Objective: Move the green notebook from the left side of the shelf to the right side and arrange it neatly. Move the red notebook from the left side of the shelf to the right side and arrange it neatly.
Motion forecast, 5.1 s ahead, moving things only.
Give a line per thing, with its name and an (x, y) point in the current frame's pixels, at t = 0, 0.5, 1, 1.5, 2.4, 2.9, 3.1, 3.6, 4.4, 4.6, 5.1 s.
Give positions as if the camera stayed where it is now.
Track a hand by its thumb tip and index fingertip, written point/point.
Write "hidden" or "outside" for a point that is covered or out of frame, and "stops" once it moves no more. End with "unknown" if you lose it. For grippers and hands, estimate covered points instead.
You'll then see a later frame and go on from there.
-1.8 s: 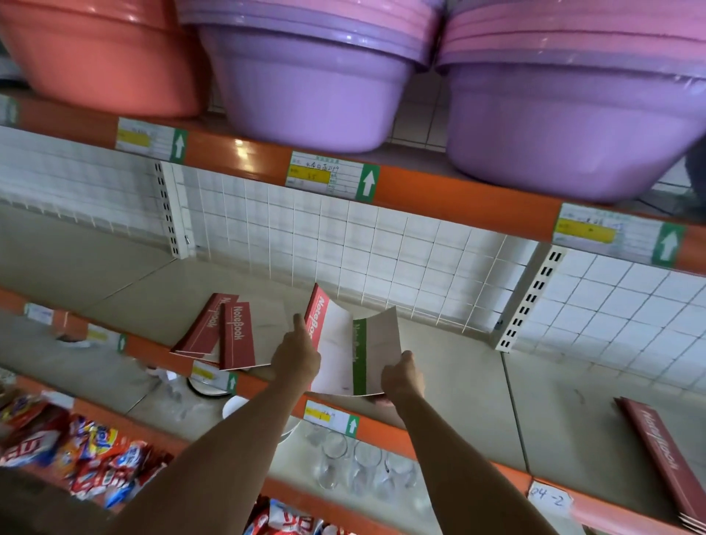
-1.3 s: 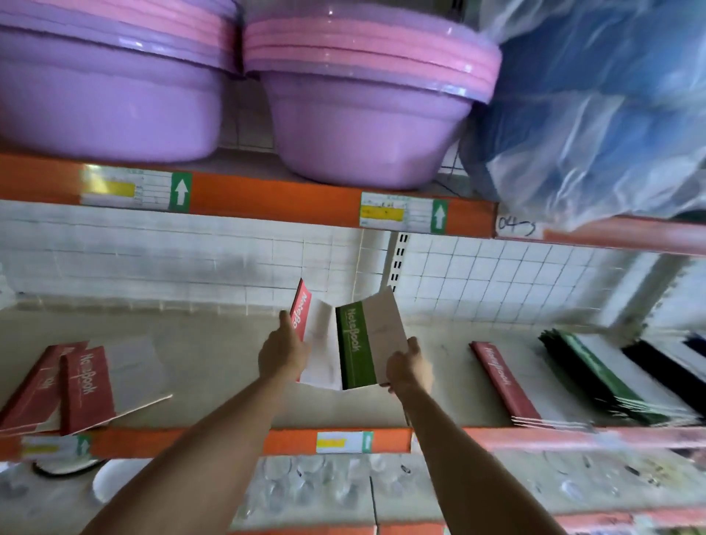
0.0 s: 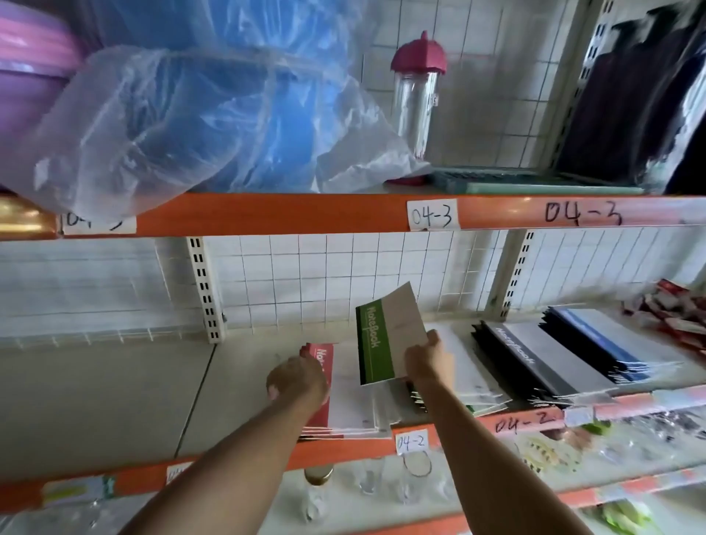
green and white notebook: (389, 334) (439, 359) (445, 359) stops
red and white notebook: outside outside outside outside (13, 398) (45, 405) (42, 422) (100, 379) (320, 365) (336, 369) (344, 388)
red and white notebook: outside outside outside outside outside outside outside outside (232, 352) (255, 353) (289, 363)
left hand: (314, 383)/(297, 370) (400, 351)/(388, 328) (377, 348)/(363, 328) (158, 383)/(151, 366) outside outside outside outside (201, 350)/(199, 332) (226, 349)/(223, 336) (266, 351)/(257, 340)
right hand: (408, 355)/(414, 347) (469, 365)/(473, 362) (400, 355)/(410, 337) (171, 384)/(194, 355) outside outside/(38, 395) outside/(57, 400) (60, 391)/(67, 384) (321, 379)/(332, 370) (346, 379)/(354, 371) (360, 382)/(367, 354)

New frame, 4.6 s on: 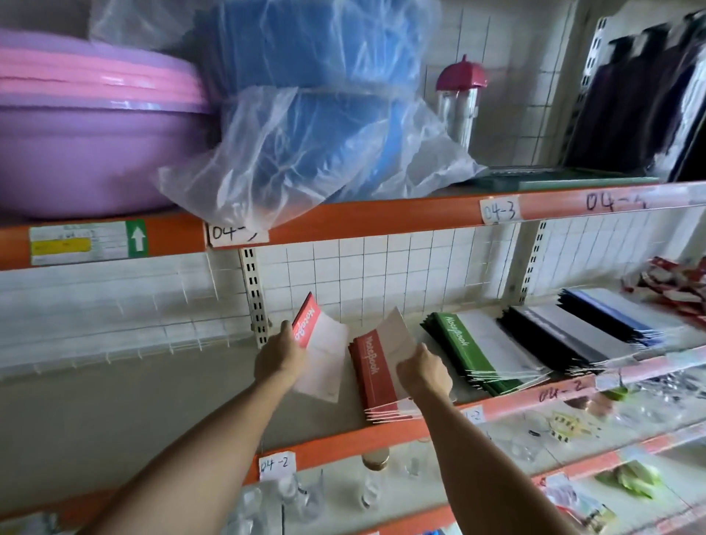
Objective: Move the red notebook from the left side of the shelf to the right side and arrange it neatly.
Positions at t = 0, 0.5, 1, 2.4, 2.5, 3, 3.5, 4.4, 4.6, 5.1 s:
red and white notebook: (386, 362) (408, 377) hidden hidden hidden hidden hidden hidden hidden hidden
red and white notebook: (320, 351) (356, 357) (393, 369) (378, 370) (378, 370) (378, 370) (378, 370) (378, 370) (378, 370) hidden
red and white notebook: outside outside outside outside outside outside outside (18, 446) (105, 433) (318, 390)
red and white notebook: hidden hidden hidden hidden hidden outside outside (48, 419) (135, 407) (288, 380)
left hand: (296, 349)/(290, 337) (331, 348)/(319, 339) (360, 364)/(349, 361) outside outside outside outside (10, 443)/(0, 432) (99, 421)/(95, 409) (263, 384)/(256, 369)
right hand: (409, 366)/(413, 359) (417, 369)/(418, 344) (411, 362)/(410, 351) outside outside outside (3, 501)/(107, 440) (141, 438)/(153, 416) (218, 423)/(231, 405) (371, 394)/(379, 377)

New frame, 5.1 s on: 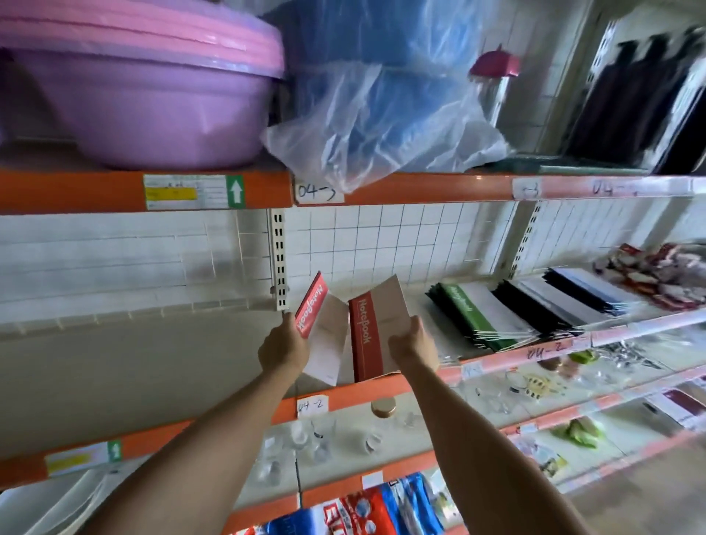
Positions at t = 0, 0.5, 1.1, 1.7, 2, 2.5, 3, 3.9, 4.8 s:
red and white notebook: (378, 329) (417, 331) hidden hidden hidden hidden hidden hidden hidden
red and white notebook: (322, 331) (357, 316) (406, 327) (414, 330) (411, 333) (350, 339) (345, 340) stops
stack of red notebooks: (398, 334) (398, 334) (398, 334) (406, 338) (404, 340) (346, 346) stops
left hand: (300, 334)/(292, 321) (337, 321)/(323, 314) (387, 322)/(374, 320) (408, 339)/(376, 309) (409, 340)/(373, 313) (338, 343)/(317, 324) (329, 330)/(303, 312) (324, 330)/(309, 312) (329, 318)/(307, 301)
right hand: (398, 343)/(404, 329) (434, 332)/(436, 320) (441, 329)/(434, 312) (422, 337)/(437, 318) (418, 333)/(432, 314) (358, 340)/(378, 326) (353, 322)/(368, 327) (368, 305)/(370, 309) (341, 318)/(351, 302)

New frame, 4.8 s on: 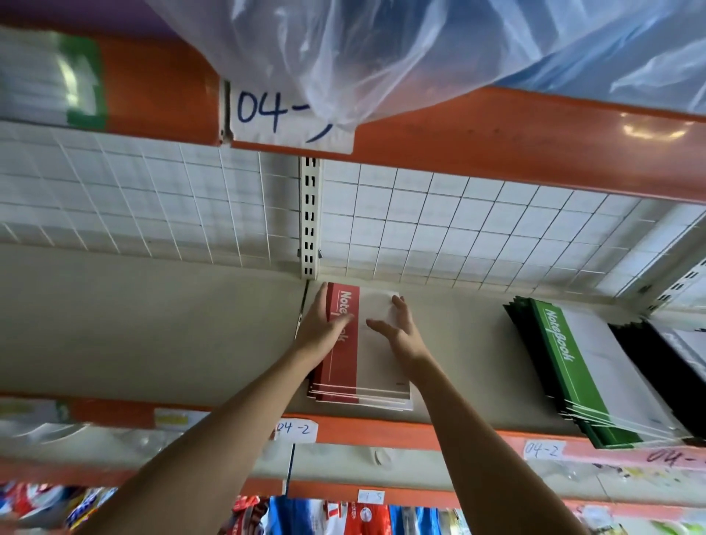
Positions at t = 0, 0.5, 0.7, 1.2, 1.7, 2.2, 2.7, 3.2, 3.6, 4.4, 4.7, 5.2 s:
left hand: (352, 312)/(332, 281) (352, 394)/(350, 313) (344, 408)/(351, 324) (335, 411)/(348, 328) (336, 410)/(345, 331) (330, 406)/(347, 336) (321, 401)/(347, 325) (318, 403)/(353, 323) (325, 411)/(354, 328) (339, 314)/(324, 309) (331, 319)/(332, 311) (343, 289)/(327, 269)
right hand: (365, 320)/(390, 296) (362, 362)/(381, 323) (360, 400)/(377, 328) (367, 415)/(379, 326) (370, 409)/(375, 328) (374, 404)/(380, 337) (376, 408)/(376, 331) (398, 408)/(374, 329) (387, 417)/(376, 332) (385, 324)/(394, 327) (388, 325)/(392, 329) (370, 305)/(390, 283)

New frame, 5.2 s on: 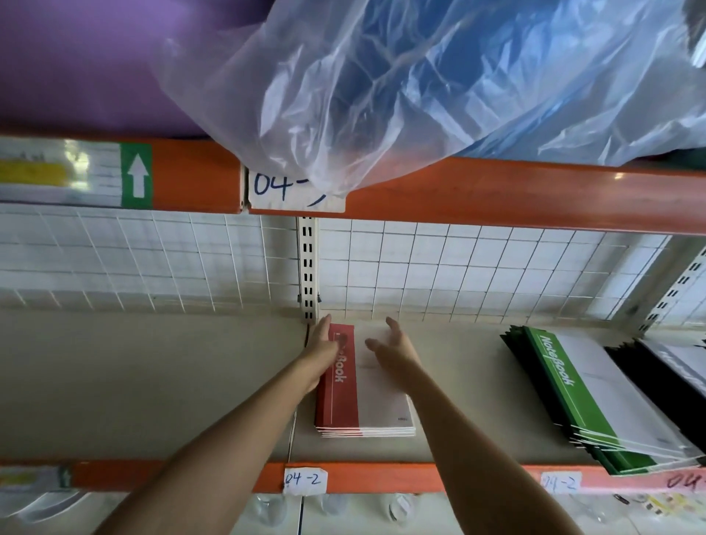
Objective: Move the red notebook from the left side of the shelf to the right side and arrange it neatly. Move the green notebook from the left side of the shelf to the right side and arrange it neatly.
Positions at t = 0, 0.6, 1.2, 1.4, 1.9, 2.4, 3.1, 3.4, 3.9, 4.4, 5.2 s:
left hand: (343, 330)/(327, 311) (332, 308)/(323, 309) (320, 316)/(327, 326) (330, 321)/(344, 336) (334, 345)/(340, 351) (335, 459)/(342, 383) (323, 431)/(341, 379) (340, 444)/(339, 381) (350, 362)/(328, 341) (339, 359)/(329, 342) (333, 365)/(335, 351)
right hand: (370, 344)/(388, 321) (402, 311)/(376, 330) (399, 330)/(385, 341) (399, 333)/(386, 341) (395, 347)/(387, 351) (395, 451)/(389, 392) (389, 433)/(384, 387) (386, 439)/(384, 388) (383, 363)/(397, 358) (374, 359)/(380, 355) (398, 393)/(386, 383)

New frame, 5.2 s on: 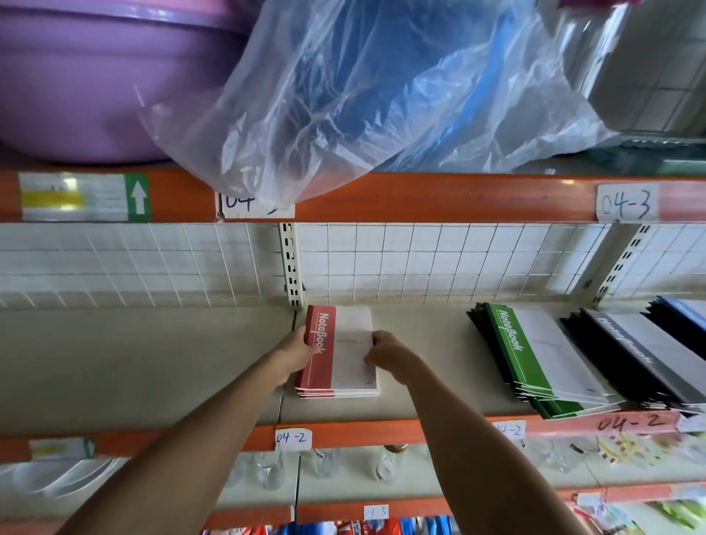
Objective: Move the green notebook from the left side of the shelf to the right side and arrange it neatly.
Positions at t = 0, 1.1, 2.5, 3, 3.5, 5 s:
green and white notebook: (543, 351) (543, 351) (472, 339) (476, 337) (477, 337) (484, 340)
stack of green notebooks: (541, 360) (541, 360) (471, 350) (475, 348) (476, 348) (483, 349)
left hand: (315, 344)/(318, 332) (497, 328)/(474, 309) (451, 338)/(423, 319) (462, 336)/(436, 318) (464, 338)/(434, 317) (464, 334)/(445, 323)
right hand: (374, 364)/(364, 357) (526, 335)/(541, 321) (468, 344)/(477, 318) (486, 319)/(494, 337) (505, 327)/(501, 343) (491, 339)/(495, 336)

